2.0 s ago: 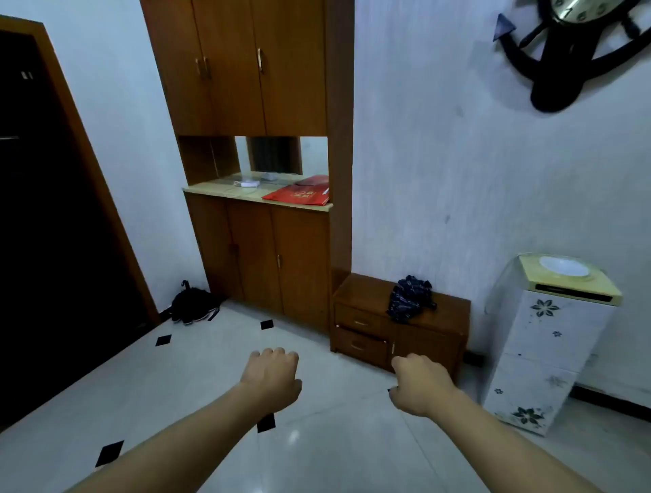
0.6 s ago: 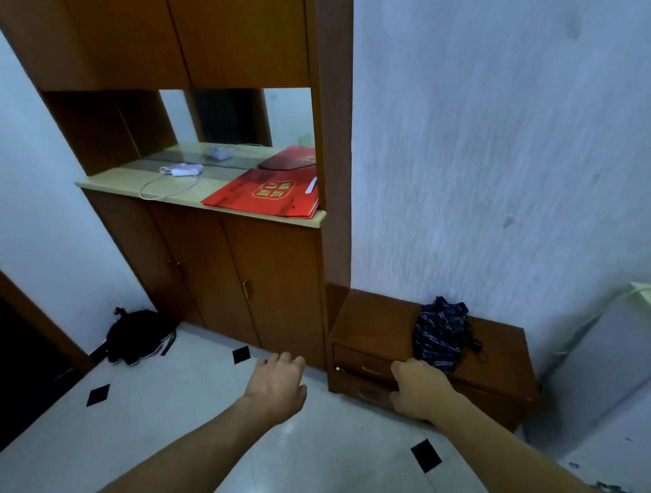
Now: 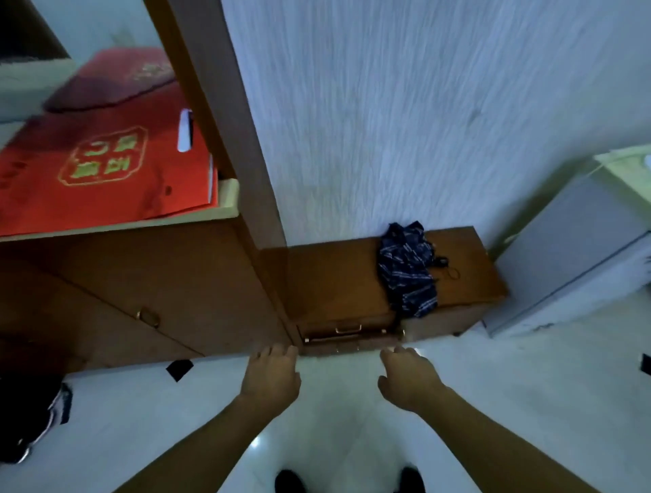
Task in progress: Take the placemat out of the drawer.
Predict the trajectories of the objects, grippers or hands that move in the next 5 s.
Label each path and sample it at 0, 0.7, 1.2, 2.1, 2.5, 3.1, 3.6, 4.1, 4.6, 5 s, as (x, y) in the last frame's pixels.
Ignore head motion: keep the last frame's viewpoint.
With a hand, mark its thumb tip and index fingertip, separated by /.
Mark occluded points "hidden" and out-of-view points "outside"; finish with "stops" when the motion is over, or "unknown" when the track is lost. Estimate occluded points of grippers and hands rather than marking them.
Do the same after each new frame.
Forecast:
wooden drawer with brass handle: (348, 345) (348, 345) (347, 345) (351, 372) (350, 362) stops
green placemat with pink and yellow flowers: hidden hidden hidden (347, 358) (347, 359) (346, 359) (345, 368) (343, 371) (352, 369) (327, 350)
left hand: (297, 370)/(292, 350) (326, 352)/(324, 335) (327, 355)/(326, 339) (336, 391)/(328, 386) (337, 386)/(322, 375) (328, 377)/(321, 366) (324, 386)/(315, 367) (323, 380)/(318, 380) (324, 392)/(321, 390) (287, 380)/(281, 378)
right hand: (382, 374)/(385, 363) (373, 347)/(372, 337) (363, 349)/(362, 337) (372, 391)/(372, 386) (369, 378)/(380, 375) (369, 369)/(379, 371) (378, 388)/(379, 387) (364, 381)/(373, 386) (386, 386)/(390, 386) (370, 360)/(377, 358)

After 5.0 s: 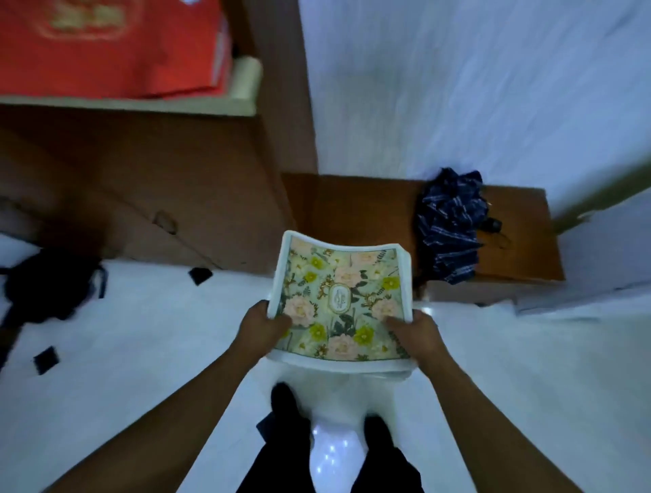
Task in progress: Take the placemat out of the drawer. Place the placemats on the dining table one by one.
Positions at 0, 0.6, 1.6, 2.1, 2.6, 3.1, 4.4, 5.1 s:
green placemat with pink and yellow flowers: (340, 299) (132, 427) hidden hidden hidden hidden hidden hidden
left hand: (290, 319)/(284, 316) outside unknown
right hand: (385, 319)/(393, 318) (228, 376)/(235, 361) unknown

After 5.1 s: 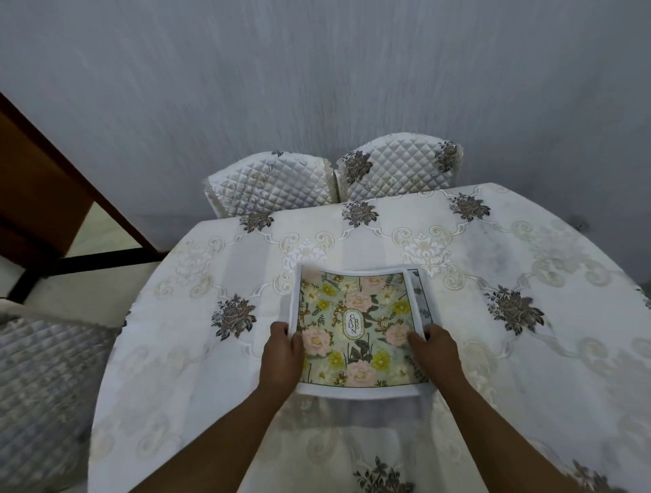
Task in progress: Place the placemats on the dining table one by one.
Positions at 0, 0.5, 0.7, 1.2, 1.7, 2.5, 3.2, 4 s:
green placemat with pink and yellow flowers: (353, 324) (183, 389) (94, 424) (17, 405) outside outside (29, 298) (103, 328)
left hand: (296, 332)/(293, 335) (115, 396)/(113, 401) (26, 419)/(23, 424) outside outside outside (3, 264)/(9, 265) (110, 279)/(115, 279)
right hand: (410, 333)/(416, 343) (257, 386)/(264, 406) (185, 425)/(183, 453) (118, 397)/(109, 421) outside outside (35, 347)/(23, 367) (67, 394)/(40, 406)

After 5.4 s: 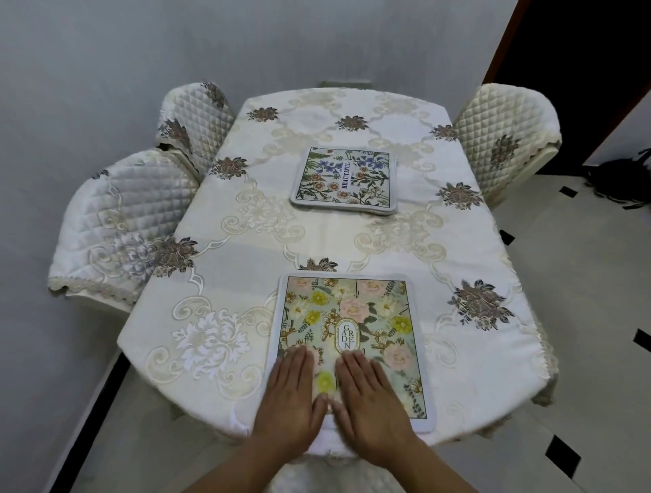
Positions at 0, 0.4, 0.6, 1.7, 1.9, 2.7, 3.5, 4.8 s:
left hand: (324, 395)/(310, 356) (301, 397)/(290, 357) (307, 385)/(298, 352) (288, 294)/(278, 283) (294, 349)/(281, 328) (307, 457)/(299, 422) outside outside/(633, 212)
right hand: (334, 400)/(341, 361) (402, 400)/(408, 358) (387, 389)/(391, 354) (395, 305)/(406, 282) (393, 344)/(406, 315) outside unknown

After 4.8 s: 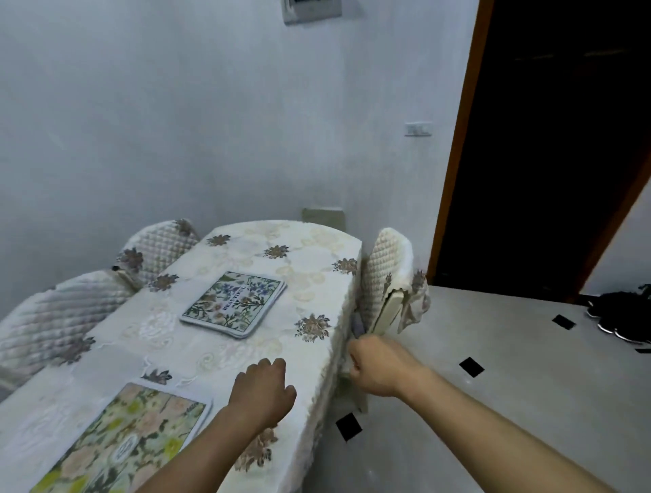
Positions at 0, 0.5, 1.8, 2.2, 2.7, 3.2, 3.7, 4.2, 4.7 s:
white BEAUTIFUL placemat with blue and orange wildflowers: (235, 301) (235, 301) (235, 301) (236, 300) (240, 295) (303, 267) (332, 272) (321, 276) (320, 279)
left hand: (288, 383)/(279, 377) (298, 317)/(286, 318) (264, 288)/(257, 295) (237, 312)/(229, 324) (231, 297)/(230, 306) (302, 267)/(305, 271) (336, 278)/(339, 283) (320, 285)/(326, 288) (316, 291)/(310, 292)
right hand: (356, 364)/(363, 363) (338, 288)/(343, 282) (287, 259)/(289, 252) (267, 275)/(271, 271) (258, 267)/(262, 271) (317, 242)/(324, 242) (343, 243)/(345, 245) (332, 249)/(338, 250) (334, 253)/(340, 253)

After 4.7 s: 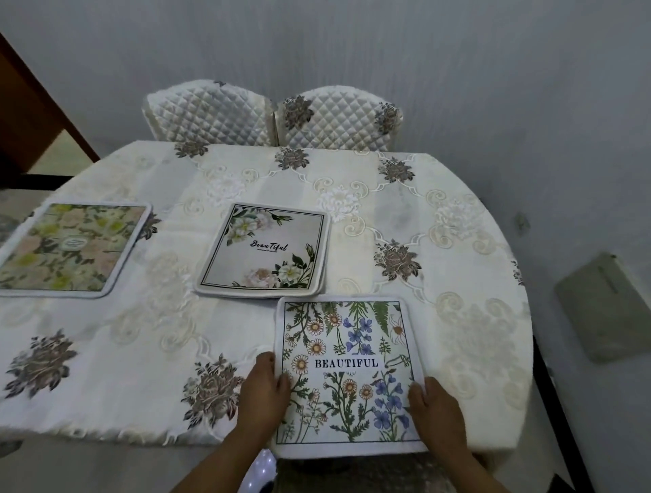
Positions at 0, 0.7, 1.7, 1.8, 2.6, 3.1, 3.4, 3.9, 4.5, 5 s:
white BEAUTIFUL placemat with blue and orange wildflowers: (347, 368) (345, 365) (342, 356) stops
left hand: (284, 374)/(279, 364) (309, 292)/(298, 276) (316, 394)/(305, 360) (312, 395)/(303, 359) (326, 321)/(327, 301) (292, 304)/(292, 280) (297, 316)/(287, 287) (297, 394)/(281, 362) (210, 393)/(206, 367) (61, 362)/(65, 344)
right hand: (414, 385)/(419, 402) (416, 378)/(421, 388) (323, 408)/(328, 372) (331, 408)/(336, 370) (324, 326)/(330, 297) (374, 312)/(382, 289) (388, 318)/(400, 295) (393, 408)/(401, 393) (341, 386)/(354, 385) (223, 380)/(236, 383)

